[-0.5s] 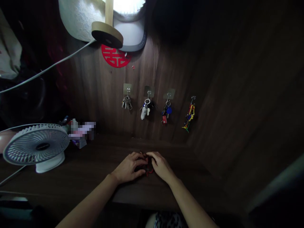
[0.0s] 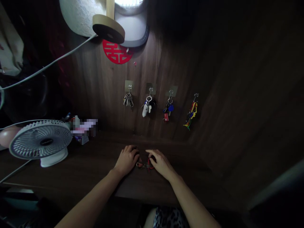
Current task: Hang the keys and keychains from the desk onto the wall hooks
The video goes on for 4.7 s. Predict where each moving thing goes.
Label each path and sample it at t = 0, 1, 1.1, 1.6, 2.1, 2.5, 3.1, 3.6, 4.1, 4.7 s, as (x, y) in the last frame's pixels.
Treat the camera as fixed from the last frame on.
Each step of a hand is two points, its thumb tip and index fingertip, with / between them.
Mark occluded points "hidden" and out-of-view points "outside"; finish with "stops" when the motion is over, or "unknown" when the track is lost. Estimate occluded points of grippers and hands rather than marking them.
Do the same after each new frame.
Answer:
red lanyard keychain: (149, 165) (143, 154) (144, 154) (138, 152) (144, 151) (167, 142) (190, 119) (196, 107) (193, 106) (194, 109)
orange-brown strap keychain: (140, 165) (126, 147) stops
left hand: (138, 155)/(139, 152) (141, 149)/(142, 154) (140, 149)/(141, 153) (138, 147)/(137, 150) (139, 148)/(140, 154) (141, 152)/(141, 157) (142, 153)/(142, 159) stops
right hand: (152, 158)/(145, 152) (149, 154)/(144, 147) (150, 154)/(145, 147) (145, 159)/(138, 152) (154, 150)/(153, 141) (171, 139)/(173, 132) (194, 113)/(196, 107) (199, 100)/(199, 95) (196, 101)/(195, 97) (197, 113)/(199, 105)

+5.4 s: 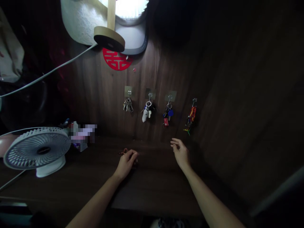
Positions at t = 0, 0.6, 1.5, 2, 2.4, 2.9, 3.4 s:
orange-brown strap keychain: (125, 151) (128, 159) (138, 159) (140, 164) (143, 158) (148, 153) (163, 148)
left hand: (138, 153)/(138, 158) (122, 148)/(124, 147) (136, 158)/(138, 157) (137, 156)/(139, 158) (145, 165)/(145, 158) (139, 157)/(141, 157) (139, 162)/(142, 161)
right hand: (174, 144)/(172, 139) (145, 156)/(141, 155) (144, 159)/(139, 149) (143, 158)/(139, 152) (145, 154)/(145, 150) (157, 151)/(157, 144) (167, 140)/(167, 138)

